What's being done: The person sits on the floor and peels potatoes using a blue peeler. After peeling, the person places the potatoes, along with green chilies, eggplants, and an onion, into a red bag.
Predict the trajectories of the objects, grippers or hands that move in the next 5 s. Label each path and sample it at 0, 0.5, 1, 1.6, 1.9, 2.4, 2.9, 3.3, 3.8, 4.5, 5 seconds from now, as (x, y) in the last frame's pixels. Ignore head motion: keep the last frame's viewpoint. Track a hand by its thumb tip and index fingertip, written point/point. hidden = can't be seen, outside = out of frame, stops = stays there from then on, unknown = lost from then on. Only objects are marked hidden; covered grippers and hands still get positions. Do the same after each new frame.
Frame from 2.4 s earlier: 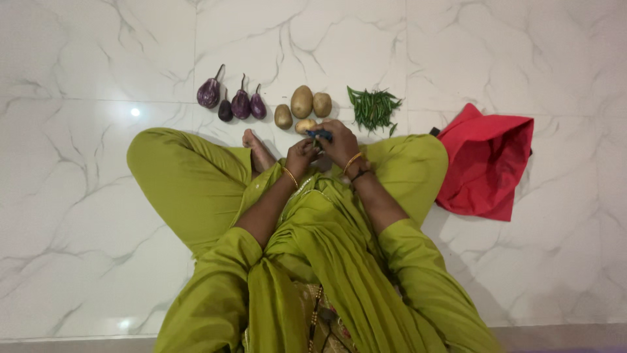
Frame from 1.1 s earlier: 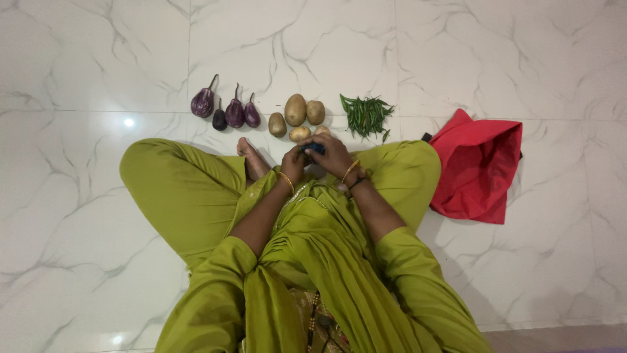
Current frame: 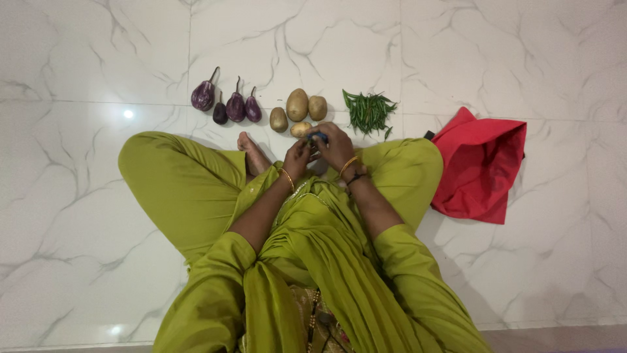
blue cloth: (318, 136) (319, 138) (318, 143) (313, 156) stops
bunch of green chilies: (369, 111) (369, 111) (369, 111) (369, 111) (358, 98) (360, 97) (367, 101) (386, 94) (493, 139) (458, 166) (458, 166)
left hand: (309, 146)/(313, 138) (309, 147)/(314, 139) (294, 134)/(294, 123) (306, 143)/(307, 139) (309, 148)/(307, 138) (292, 137)/(295, 137) (291, 138)/(296, 138) (287, 138)/(292, 139) (289, 139)/(293, 140) (291, 139)/(296, 140) (295, 139)/(301, 142)
right hand: (314, 137)/(310, 131) (315, 139)/(312, 133) (316, 149)/(312, 139) (357, 103)/(382, 81) (342, 111)/(370, 83) (354, 107)/(364, 91) (362, 104)/(374, 91) (375, 92)/(379, 85) (482, 135)/(492, 128) (453, 132)/(466, 117) (384, 140)/(398, 135)

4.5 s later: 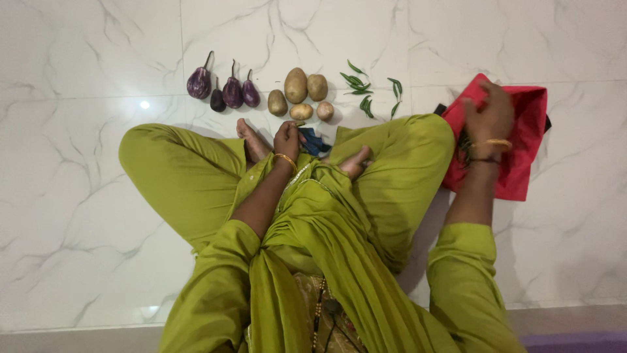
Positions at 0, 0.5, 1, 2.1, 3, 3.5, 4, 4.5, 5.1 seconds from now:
small handful of green chilies: (358, 84) (358, 84) (358, 84) (349, 86) (351, 94) (409, 65) hidden hidden hidden
right hand: (466, 103)/(480, 85) (393, 118)/(408, 111) (376, 100)/(385, 92) (354, 97)/(357, 87) (352, 100)/(349, 88) (399, 66)/(405, 56) (473, 124)/(486, 112) (336, 133)/(332, 108) (341, 120)/(343, 113)

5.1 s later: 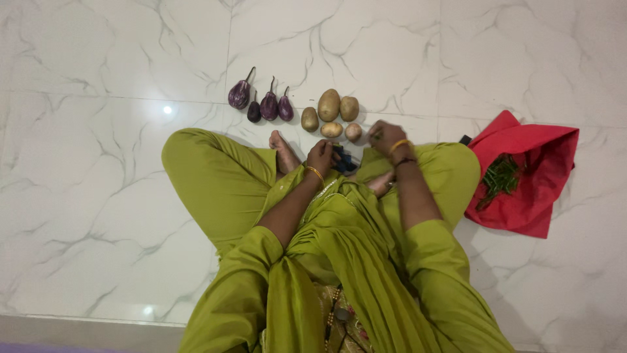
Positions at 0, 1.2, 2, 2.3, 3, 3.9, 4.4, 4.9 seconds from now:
red bag: (521, 174) (532, 168) (497, 123) (495, 129) (485, 114) stops
round brown potato: (349, 109) (349, 109) (349, 109) (349, 109) (349, 109) hidden hidden (339, 121)
left hand: (331, 143)/(336, 144) (329, 144)/(336, 145) (328, 144)/(334, 145) (383, 134)/(389, 130) (378, 156)/(388, 146) (319, 145)/(314, 103) (325, 144)/(313, 105) (322, 139)/(325, 111)
right hand: (370, 140)/(373, 134) (494, 133)/(512, 127) (496, 178)/(515, 164) (478, 173)/(495, 154) (465, 160)/(493, 145) (335, 146)/(327, 97) (330, 142)/(323, 116) (330, 133)/(335, 114)

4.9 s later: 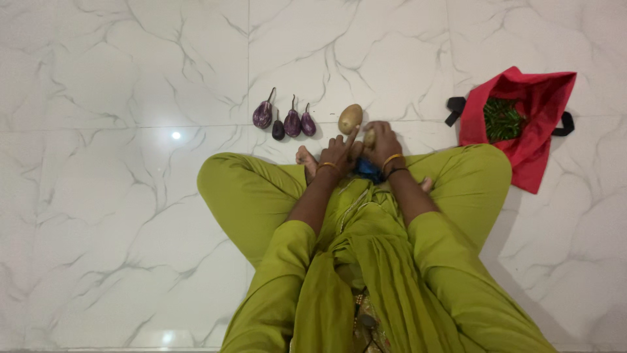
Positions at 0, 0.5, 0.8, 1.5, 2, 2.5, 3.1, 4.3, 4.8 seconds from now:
large potato: (350, 119) (350, 119) (346, 120) (356, 118) (365, 124) (506, 87) hidden (469, 120) (469, 120)
oval brown potato: hidden hidden hidden hidden (343, 155) (340, 155) (340, 160) (418, 140) (515, 129)
round brown potato: (370, 137) (373, 111) hidden hidden hidden (482, 101) (524, 117) (504, 126) (504, 126)
small yellow potato: hidden hidden hidden (353, 151) (342, 132) (336, 132) (339, 142) (448, 136) (434, 135)
small pinkish onion: hidden hidden hidden hidden hidden (477, 123) (504, 129) hidden hidden
left hand: (355, 155)/(357, 128) (353, 170)/(358, 145) (357, 172)/(357, 148) (360, 159)/(351, 135) (353, 136)/(343, 127) (346, 135)/(337, 129) (348, 143)/(342, 139) (389, 163)/(391, 138) (359, 151)/(358, 139)
right hand: (363, 149)/(367, 130) (366, 118)/(366, 105) (344, 122)/(357, 102) (347, 136)/(362, 105) (357, 142)/(373, 111) (522, 94)/(489, 95) (541, 114)/(526, 116) (437, 132)/(425, 127) (511, 118)/(523, 113)

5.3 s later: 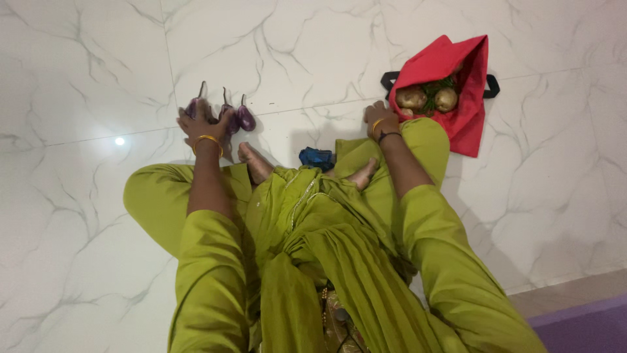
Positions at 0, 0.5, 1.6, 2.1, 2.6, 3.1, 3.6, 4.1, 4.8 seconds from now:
small yellow potato: (414, 99) (454, 82) hidden hidden hidden hidden hidden hidden hidden
bunch of purple eggplants: (213, 114) (221, 110) (225, 109) (243, 112) (240, 117) (231, 110) (263, 122) (296, 127) (439, 96)
small purple eggplant: (246, 119) (246, 119) (246, 119) (246, 119) (281, 114) (277, 113) (288, 120) (343, 119) (430, 117)
left hand: (235, 113)/(200, 100) (261, 128)/(231, 99) (251, 126)/(226, 94) (255, 130)/(252, 106) (248, 135)/(249, 111) (245, 104)/(235, 90) (277, 114)/(268, 100) (309, 138)/(294, 109) (291, 120)/(274, 106)
right hand: (372, 121)/(369, 116) (448, 89)/(454, 74) (431, 101)/(433, 94) (419, 96)/(427, 80) (284, 145)/(272, 122) (287, 126)/(276, 122) (302, 111)/(293, 98) (304, 122)/(286, 119) (443, 98)/(447, 83)

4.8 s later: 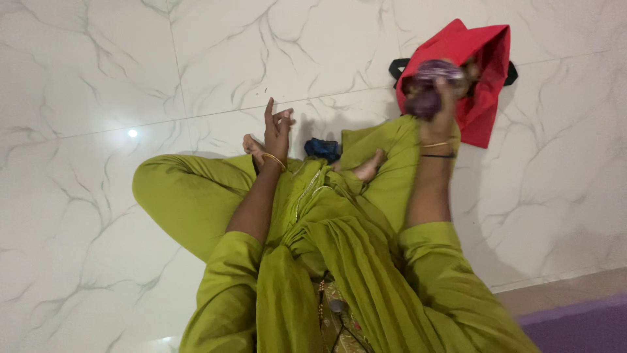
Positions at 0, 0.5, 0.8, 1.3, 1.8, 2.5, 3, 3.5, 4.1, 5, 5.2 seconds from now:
blue cloth: (322, 149) (322, 149) (322, 149) (322, 149) (322, 149) (325, 147) (310, 131) (300, 107) (304, 110) (326, 115) (333, 109)
large potato: (412, 86) (412, 86) (412, 86) (412, 86) hidden hidden (414, 82) (428, 64) hidden hidden hidden
bunch of purple eggplants: (434, 81) (453, 78) (447, 58) (444, 69) stops
left hand: (287, 112)/(270, 99) (309, 128)/(298, 105) (307, 130)/(296, 108) (310, 138)/(305, 117) (309, 138)/(308, 121) (319, 147)/(309, 134) (312, 145)/(304, 135) (296, 113)/(295, 107) (298, 117)/(299, 111) (315, 127)/(317, 131) (313, 125)/(318, 119)
right hand: (442, 84)/(446, 67) (439, 86)/(453, 69) (438, 74)/(443, 54) (460, 88)/(447, 74) (405, 106)/(408, 91) (407, 91)/(427, 62) (408, 93)/(430, 63) (417, 61)/(437, 57) (318, 123)/(313, 106) (323, 117)/(321, 114) (330, 110)/(329, 104)

